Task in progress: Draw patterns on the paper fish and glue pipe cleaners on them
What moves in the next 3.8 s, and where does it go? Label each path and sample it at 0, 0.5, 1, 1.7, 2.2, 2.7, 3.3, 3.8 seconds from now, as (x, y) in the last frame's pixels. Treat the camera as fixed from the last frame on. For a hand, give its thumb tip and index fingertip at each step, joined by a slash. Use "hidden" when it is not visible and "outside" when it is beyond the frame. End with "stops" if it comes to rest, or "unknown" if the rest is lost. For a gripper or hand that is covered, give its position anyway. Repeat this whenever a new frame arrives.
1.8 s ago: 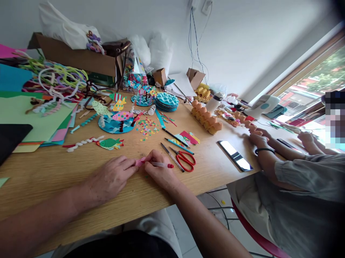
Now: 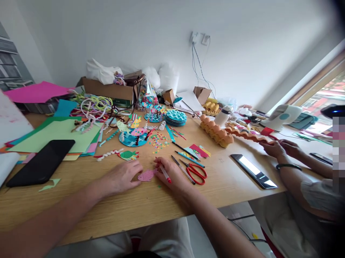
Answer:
pink paper fish: (147, 176) (147, 176) (147, 176) (146, 175) (144, 174) (142, 175) (143, 174) (141, 168)
red pen: (164, 173) (165, 174) (163, 177) (171, 168) (176, 161) stops
left hand: (138, 179)/(138, 178) (138, 174)/(141, 174) (137, 173)/(142, 171) (140, 170)/(141, 174) (136, 174)/(142, 171) (134, 176)/(140, 173) (138, 173)/(139, 174) (141, 167)/(137, 170)
right hand: (156, 173)/(153, 165) (157, 174)/(155, 167) (155, 174)/(151, 168) (176, 164)/(167, 158) (156, 172)/(154, 167) (153, 173)/(150, 174) (152, 173)/(151, 174) (152, 166)/(149, 168)

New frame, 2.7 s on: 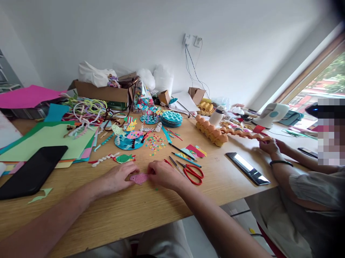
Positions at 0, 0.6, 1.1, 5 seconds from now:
pink paper fish: (140, 178) (140, 178) (138, 171) (141, 177)
teal twisted pipe cleaner: (105, 142) (105, 142) (105, 142) (104, 126)
left hand: (131, 181)/(138, 177) (136, 177)/(136, 177) (138, 171)/(135, 174) (107, 133)/(101, 133)
right hand: (151, 176)/(148, 177) (150, 176)/(148, 177) (150, 169)/(146, 171) (148, 160)/(141, 162)

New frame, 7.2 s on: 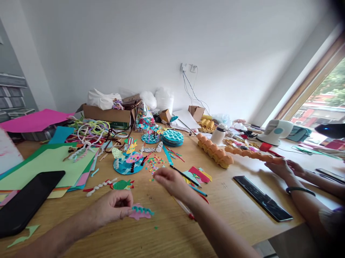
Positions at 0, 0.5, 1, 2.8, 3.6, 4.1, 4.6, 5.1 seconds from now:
pink paper fish: (140, 214) (140, 214) (140, 214) (140, 214) (140, 214) (136, 214) (132, 213) (132, 213)
teal twisted pipe cleaner: (142, 210) (142, 221) (136, 218) outside stops
white glue bottle: (160, 147) (159, 146) (160, 145) (155, 200) (165, 200) (152, 202) (146, 200) (141, 197)
left hand: (137, 213)/(126, 213) (126, 217)/(130, 220) (125, 212)/(129, 217) (152, 206)/(155, 191) (117, 214)/(128, 222) (119, 216)/(129, 216) (123, 222)/(131, 222) (120, 223)/(136, 216)
right hand: (154, 179)/(153, 181) (157, 147)/(160, 145) (156, 145)/(160, 144) (161, 207)/(155, 200) (161, 200)/(168, 192) (144, 206)/(149, 203) (137, 205)/(145, 204) (134, 204)/(143, 202)

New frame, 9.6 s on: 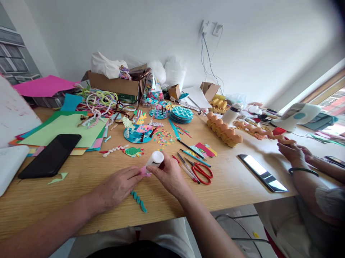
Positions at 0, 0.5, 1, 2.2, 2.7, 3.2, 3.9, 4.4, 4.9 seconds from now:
pink paper fish: (145, 172) (145, 172) (145, 172) (153, 169) (153, 169) (153, 169) (153, 169) (153, 169) (156, 170)
teal twisted pipe cleaner: (139, 201) (139, 201) (139, 201) (139, 201) (139, 201) (139, 201) (132, 197) (150, 197) (165, 192)
white glue bottle: (155, 160) (156, 160) (155, 160) (176, 159) (157, 158) (168, 145) (192, 133) stops
right hand: (148, 167)/(156, 166) (147, 167)/(156, 167) (147, 167)/(155, 166) (179, 158)/(179, 158) (163, 160)/(159, 160) (163, 154)/(164, 149) (189, 138)/(190, 137) (156, 181)/(158, 184) (157, 185)/(156, 185)

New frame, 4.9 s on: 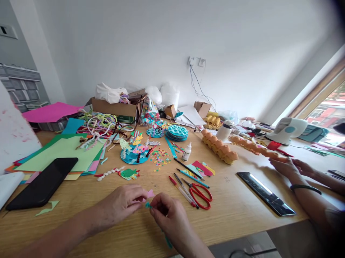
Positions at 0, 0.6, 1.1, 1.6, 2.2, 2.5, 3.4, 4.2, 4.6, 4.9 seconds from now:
pink paper fish: (149, 194) (142, 195) (141, 197) (138, 198) (138, 199) (138, 199) (144, 196) (143, 197) (145, 196) (145, 196)
teal twisted pipe cleaner: (157, 221) (154, 196) (152, 199) (143, 198) stops
left hand: (143, 201)/(149, 202) (131, 197)/(138, 197) (132, 194)/(138, 197) (132, 195)/(139, 199) (135, 195)/(149, 196) (138, 197)/(150, 197) (138, 198)/(151, 198) (137, 196)/(151, 196) (137, 197)/(152, 198) (137, 198)/(151, 199)
right hand: (152, 212)/(151, 213) (157, 202)/(154, 203) (156, 203)/(153, 205) (148, 201)/(143, 203) (148, 201)/(144, 205) (148, 201)/(144, 204) (147, 205)/(141, 204) (147, 206)/(142, 211) stops

